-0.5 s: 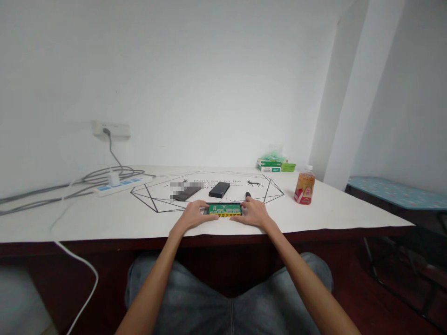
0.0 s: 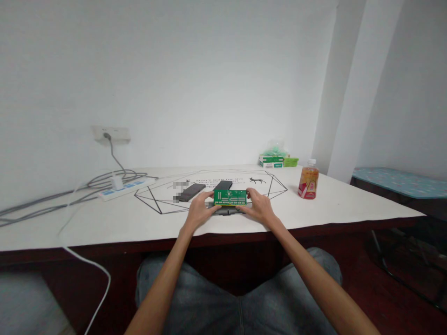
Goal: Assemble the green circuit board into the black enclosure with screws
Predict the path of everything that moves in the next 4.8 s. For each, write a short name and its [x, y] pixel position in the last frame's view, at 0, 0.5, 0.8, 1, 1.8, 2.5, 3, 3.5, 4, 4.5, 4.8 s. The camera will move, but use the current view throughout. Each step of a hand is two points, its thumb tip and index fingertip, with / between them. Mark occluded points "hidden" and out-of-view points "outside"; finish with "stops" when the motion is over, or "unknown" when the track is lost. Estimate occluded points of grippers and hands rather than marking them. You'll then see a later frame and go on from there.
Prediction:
green circuit board with yellow ports: [230, 197] [232, 193] [233, 194] [233, 194] [231, 194] [229, 194] [232, 196] [228, 201] [228, 205] [228, 209] [228, 209]
left hand: [220, 205]/[217, 195] [222, 202]/[219, 187] [219, 200]/[220, 188] [220, 199]/[220, 187] [228, 202]/[221, 188] [225, 201]/[217, 188] [224, 197]/[215, 209] [219, 198]/[211, 214] stops
right hand: [239, 206]/[246, 194] [243, 199]/[249, 186] [242, 201]/[247, 191] [243, 199]/[247, 194] [245, 199]/[248, 203] [245, 198]/[247, 201] [242, 198]/[252, 203] [238, 198]/[246, 206] [239, 200]/[246, 209] stops

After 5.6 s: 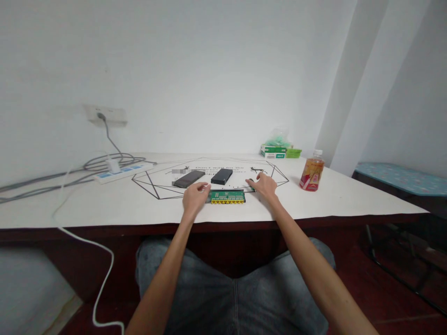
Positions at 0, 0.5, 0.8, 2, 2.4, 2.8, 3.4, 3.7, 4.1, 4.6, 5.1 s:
green-handled screwdriver: [251, 182] [263, 168] [263, 172] [240, 173] [243, 174] [240, 174] [241, 175] [241, 175] [240, 176] [240, 176] [244, 172]
left hand: [209, 186]/[208, 186] [220, 191]/[216, 183] [229, 202]/[225, 191] [229, 204]/[226, 193] [224, 188]/[221, 188] [221, 187]/[221, 188] [219, 187]/[220, 188] [219, 187]/[220, 188] [219, 189]/[220, 189] [219, 188]/[220, 188] [223, 187]/[223, 184]
right hand: [248, 180]/[258, 180] [260, 169]/[262, 169] [260, 168]/[263, 170] [235, 171]/[239, 175] [240, 169]/[244, 174] [238, 169]/[241, 175] [239, 170]/[242, 175] [238, 170]/[241, 175] [237, 171]/[241, 176] [237, 172]/[240, 176] [243, 166]/[248, 165]

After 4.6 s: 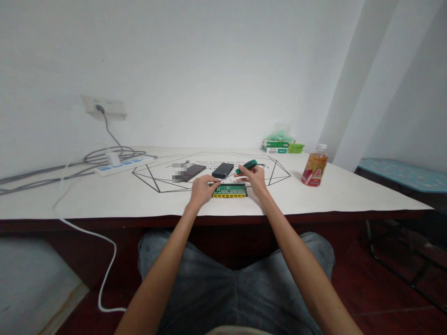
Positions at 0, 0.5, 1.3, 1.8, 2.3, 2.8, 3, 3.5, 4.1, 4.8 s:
green-handled screwdriver: [241, 170] [245, 166] [236, 165] [230, 164] [231, 167] stops
left hand: [220, 182]/[221, 183] [224, 181]/[223, 178] [229, 197]/[228, 189] stops
right hand: [238, 166]/[241, 170] [244, 160]/[249, 159] [231, 162]/[239, 149] [225, 160]/[226, 149] [226, 160]/[224, 152] [225, 162]/[227, 152] [228, 160]/[227, 154] [229, 160]/[229, 155] [228, 161]/[228, 152] [228, 156]/[230, 155]

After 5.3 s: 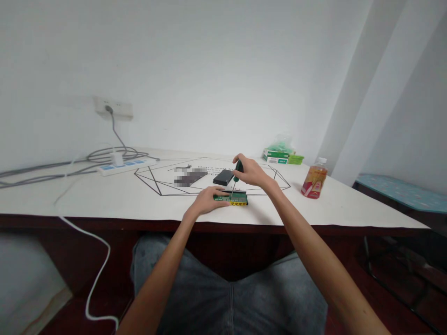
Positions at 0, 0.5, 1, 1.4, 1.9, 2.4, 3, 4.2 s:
left hand: [230, 204]/[229, 195] [231, 204]/[229, 196] [231, 204]/[231, 196] [231, 204]/[230, 196] [230, 204]/[230, 196] [231, 204]/[230, 196] [231, 204]/[230, 196] [217, 190]/[220, 189]
right hand: [234, 172]/[234, 164] [231, 170]/[234, 164] [232, 168]/[235, 164] [234, 166]/[234, 164] [235, 168]/[234, 164] [232, 171]/[234, 163] [232, 173]/[230, 163] [240, 177]/[245, 176]

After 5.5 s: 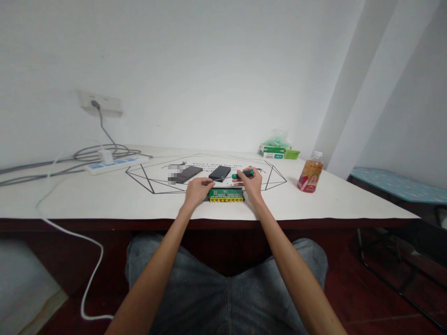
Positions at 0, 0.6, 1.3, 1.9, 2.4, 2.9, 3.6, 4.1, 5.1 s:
green-handled screwdriver: [237, 176] [238, 175] [239, 175] [238, 176] [239, 175] [249, 165] [246, 168] [240, 168] [240, 167]
left hand: [215, 183]/[215, 184] [212, 183]/[214, 181] [215, 181]/[216, 182] [214, 182]/[216, 183] [217, 183]/[220, 183] [231, 203]/[229, 189] stops
right hand: [238, 170]/[245, 171] [239, 169]/[246, 171] [239, 169]/[246, 171] [239, 170]/[246, 171] [239, 170]/[248, 166] [247, 157]/[257, 150] [243, 161]/[250, 151] [234, 160]/[236, 152] [236, 160]/[235, 155]

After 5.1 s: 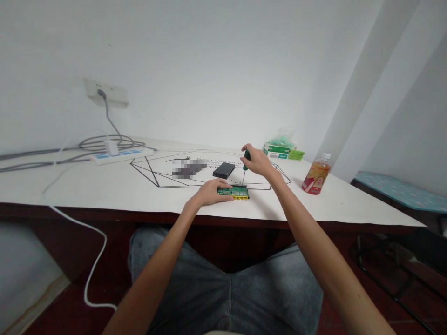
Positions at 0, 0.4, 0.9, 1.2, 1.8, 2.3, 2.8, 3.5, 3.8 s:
right hand: [242, 158]/[242, 152] [245, 162]/[247, 155] [248, 157]/[249, 156] [239, 152]/[246, 156] [243, 155]/[244, 153] [245, 156]/[247, 153] [247, 156]/[251, 155] [247, 157]/[248, 152] [246, 157]/[245, 152]

